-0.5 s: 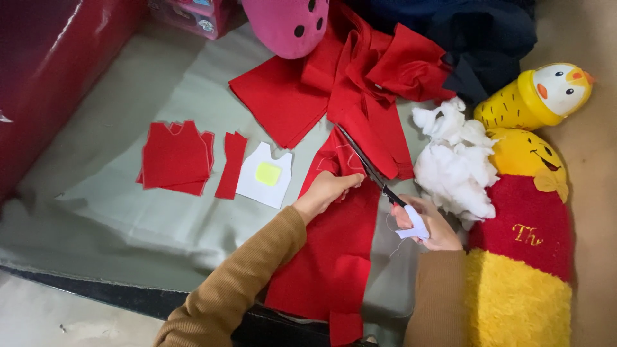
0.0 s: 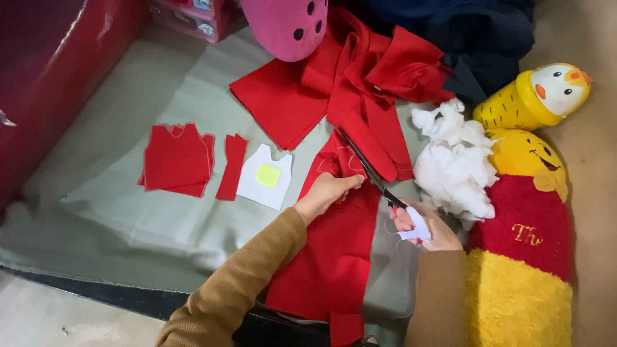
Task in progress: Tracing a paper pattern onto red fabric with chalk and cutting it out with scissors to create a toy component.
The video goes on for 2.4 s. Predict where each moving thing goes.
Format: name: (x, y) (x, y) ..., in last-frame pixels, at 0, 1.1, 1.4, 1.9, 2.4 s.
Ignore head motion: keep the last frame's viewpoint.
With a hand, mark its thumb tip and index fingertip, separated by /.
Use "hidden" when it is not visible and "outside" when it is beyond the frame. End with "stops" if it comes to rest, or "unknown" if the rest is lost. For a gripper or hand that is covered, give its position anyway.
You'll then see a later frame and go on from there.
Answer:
scissors with red handles: (383, 188) (389, 210) (396, 211) (405, 226) (381, 215)
left hand: (365, 184)/(354, 190) (302, 160)/(317, 163) (307, 167)/(315, 164) (330, 176)/(342, 185) (329, 178)/(340, 189)
right hand: (396, 217)/(398, 224) (413, 232)/(393, 244) (424, 239)/(402, 244) (441, 269)/(420, 257) (422, 264)/(411, 241)

